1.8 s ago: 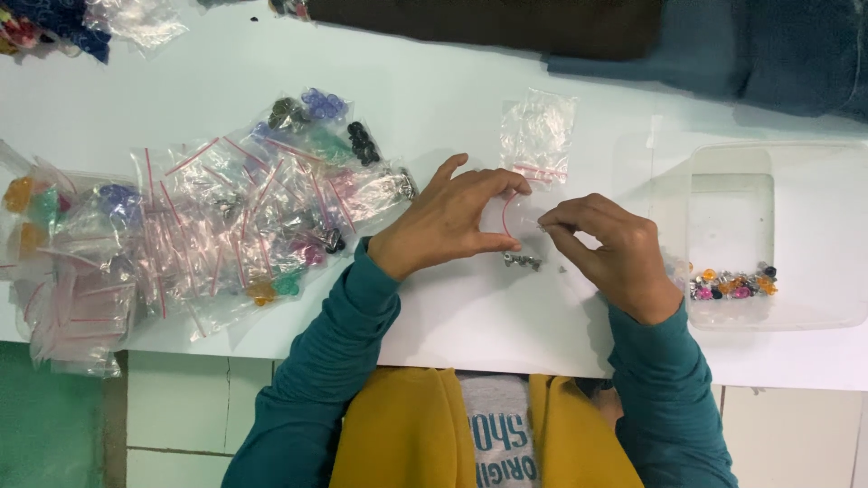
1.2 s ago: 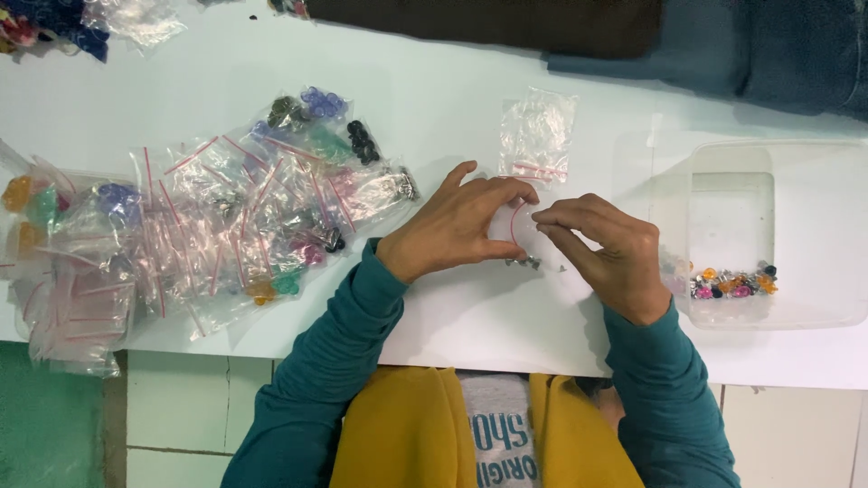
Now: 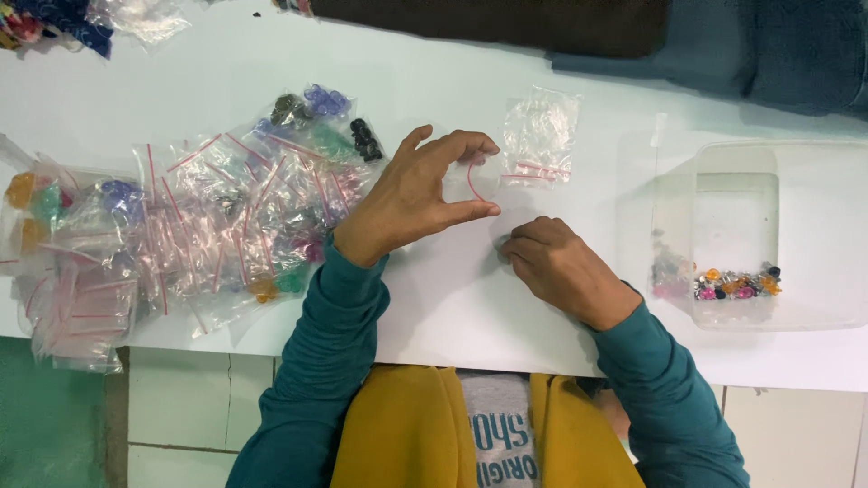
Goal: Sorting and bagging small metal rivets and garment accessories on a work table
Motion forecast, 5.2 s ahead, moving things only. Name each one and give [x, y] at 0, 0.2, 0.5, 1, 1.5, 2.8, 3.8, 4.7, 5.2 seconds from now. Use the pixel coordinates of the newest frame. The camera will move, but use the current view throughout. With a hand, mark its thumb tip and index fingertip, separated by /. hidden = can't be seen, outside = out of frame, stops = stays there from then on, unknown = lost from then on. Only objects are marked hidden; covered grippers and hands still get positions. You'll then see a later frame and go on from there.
small clear zip bag with red seal: [494, 178] [502, 189] [532, 220] [538, 227] [503, 193] [533, 221] [511, 194] [528, 221] [528, 227]
left hand: [497, 214]/[495, 149] [503, 224]/[503, 159] [525, 254]/[531, 191] [530, 259]/[540, 198] [505, 227]/[507, 161] [527, 258]/[534, 192] [506, 230]/[509, 162] [523, 260]/[531, 191] [522, 269]/[535, 199]
right hand: [510, 252]/[505, 252] [521, 249]/[512, 245] [554, 229]/[544, 226] [553, 226]/[544, 214] [535, 237]/[527, 231] [547, 230]/[541, 226] [517, 251]/[509, 241] [546, 225]/[540, 226] [537, 235]/[527, 232]

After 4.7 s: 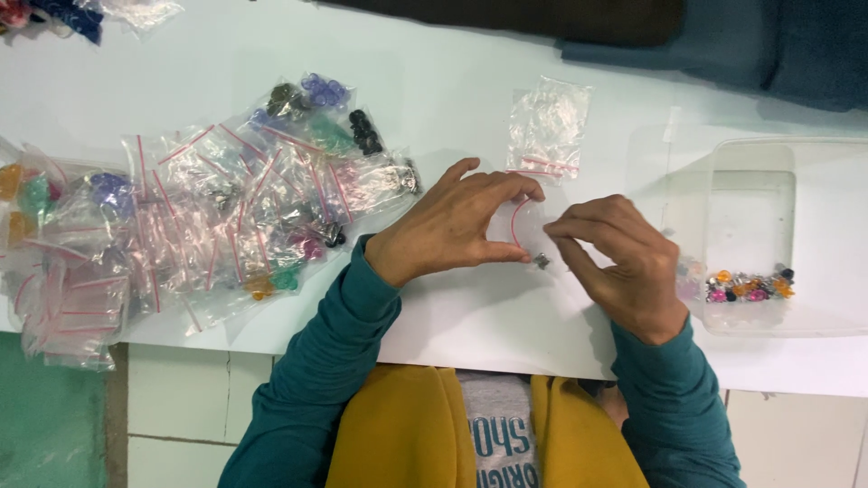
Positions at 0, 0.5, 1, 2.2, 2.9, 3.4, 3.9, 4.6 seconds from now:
small clear zip bag with red seal: [536, 225] [535, 232] [492, 193] [542, 244] [486, 195] [509, 211] [544, 244] [544, 243]
left hand: [529, 266]/[539, 194] [529, 276]/[543, 203] [492, 235]/[495, 161] [530, 282]/[543, 217] [484, 233]/[488, 156] [504, 251]/[510, 174] [530, 280]/[543, 214] [530, 279]/[543, 215]
right hand: [555, 231]/[549, 232] [546, 241]/[535, 239] [522, 267]/[522, 259] [546, 252]/[537, 247] [543, 264]/[538, 257] [549, 256]/[544, 255] [564, 250]/[555, 248] [559, 245]/[547, 241]

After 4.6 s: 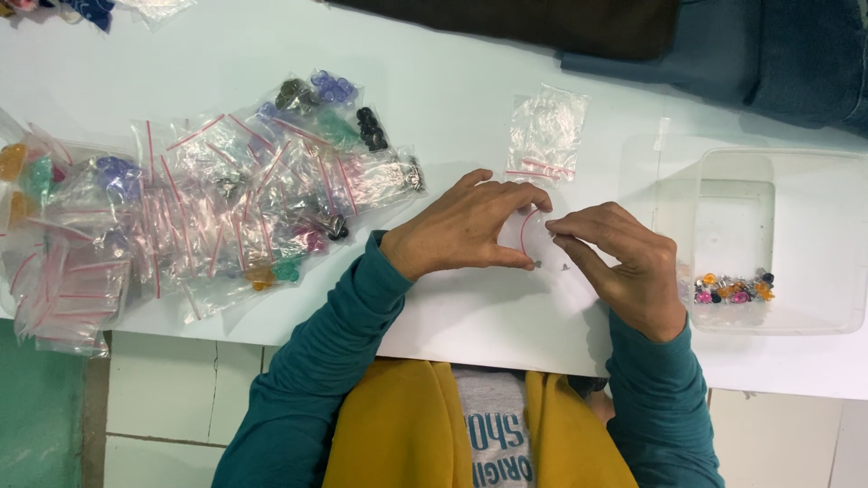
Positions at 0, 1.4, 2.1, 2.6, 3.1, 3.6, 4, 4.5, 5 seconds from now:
small clear zip bag with red seal: [545, 236] [544, 235] [508, 198] [533, 224] [546, 232] [523, 214] [517, 220] [473, 206] [398, 160]
small silver metal rivet: [564, 267] hidden [560, 262] [558, 243] hidden hidden hidden hidden hidden
left hand: [531, 271]/[545, 209] [532, 272]/[546, 210] [503, 239]/[509, 166] [522, 263]/[538, 188] [538, 271]/[550, 203] [492, 226]/[539, 179] [515, 233]/[523, 211] [462, 210]/[457, 202] [355, 138]/[356, 140]
right hand: [561, 236]/[551, 231] [547, 246]/[545, 239] [565, 266]/[558, 264] [566, 244]/[559, 242] [571, 231]/[572, 222] [525, 236]/[539, 190] [529, 227]/[531, 216] [467, 231]/[472, 226] [416, 168]/[397, 159]

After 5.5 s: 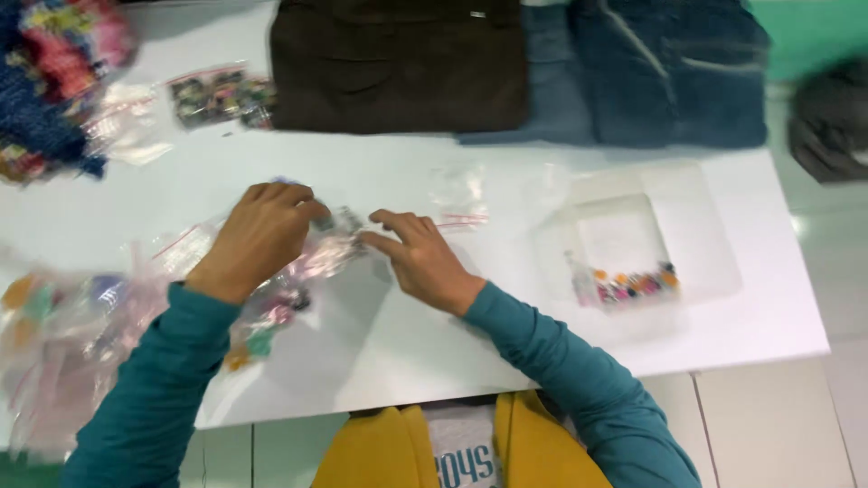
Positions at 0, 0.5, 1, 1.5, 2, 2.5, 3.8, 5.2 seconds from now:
left hand: [301, 222]/[319, 218] [607, 247]/[622, 248] [592, 267]/[595, 269] [591, 259]/[597, 263] [591, 235]/[599, 229] [600, 248]/[611, 262] [457, 267]/[458, 260] [610, 242]/[614, 245]
right hand: [392, 245]/[365, 239] [669, 249]/[645, 240] [678, 260]/[649, 263] [630, 283]/[626, 282] [613, 277]/[619, 279] [648, 256]/[646, 254] [480, 263]/[477, 263] [634, 237]/[626, 223]

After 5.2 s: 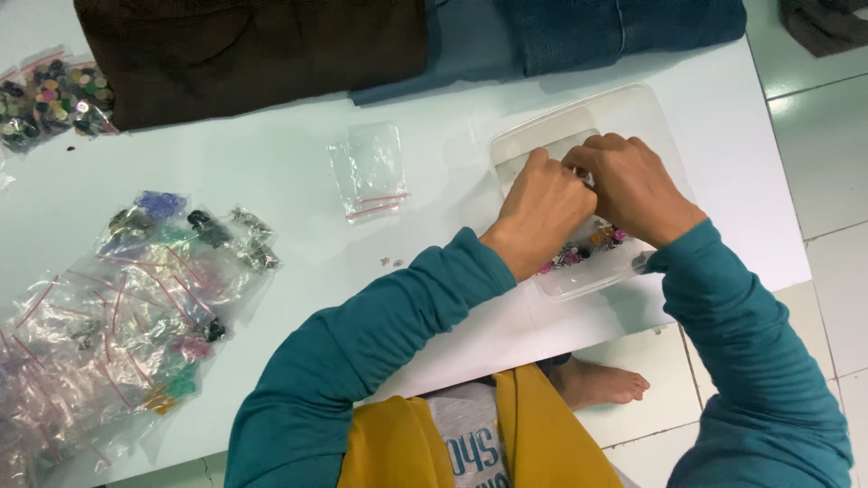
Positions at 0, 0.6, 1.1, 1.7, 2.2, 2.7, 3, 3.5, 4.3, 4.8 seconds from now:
left hand: [553, 205]/[556, 209] [387, 255]/[383, 249] [394, 241]/[392, 234] [586, 180]/[587, 182] [587, 161]/[588, 172] [434, 246]/[432, 239] [385, 272]/[385, 268] [454, 239]/[460, 228] [568, 195]/[571, 205] [566, 210]/[547, 199]
right hand: [583, 190]/[573, 174] [417, 269]/[411, 265] [417, 268]/[412, 261] [611, 207]/[607, 204] [605, 204]/[603, 206] [479, 270]/[469, 264] [418, 265]/[412, 261] [494, 272]/[487, 263] [605, 217]/[603, 220] [590, 204]/[585, 206]

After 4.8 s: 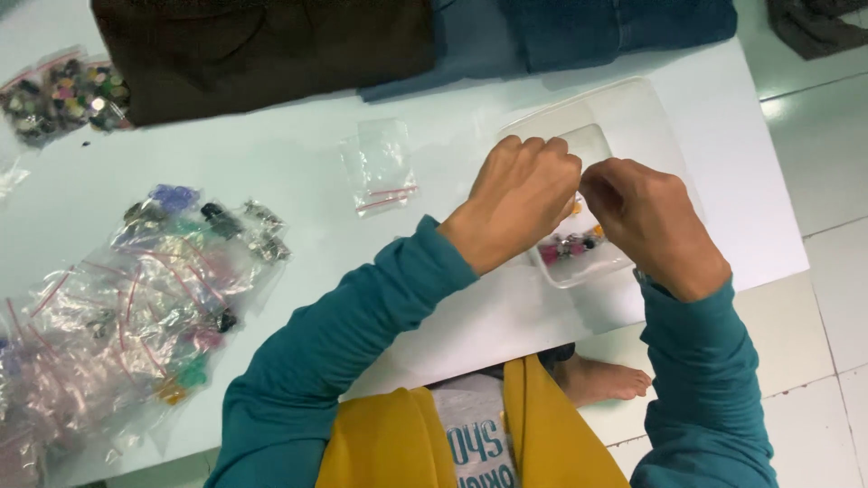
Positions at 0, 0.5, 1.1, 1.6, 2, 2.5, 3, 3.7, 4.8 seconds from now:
left hand: [570, 197]/[552, 186] [386, 268]/[382, 269] [385, 254]/[388, 249] [465, 220]/[470, 223] [525, 182]/[533, 186] [530, 186]/[535, 190] [394, 263]/[382, 274] [520, 184]/[522, 209] [537, 170]/[542, 191]
right hand: [594, 189]/[589, 192] [425, 265]/[421, 262] [445, 296]/[436, 285] [615, 200]/[608, 187] [587, 200]/[585, 197] [596, 191]/[590, 188] [420, 271]/[423, 263] [564, 206]/[564, 196] [577, 198]/[584, 207]

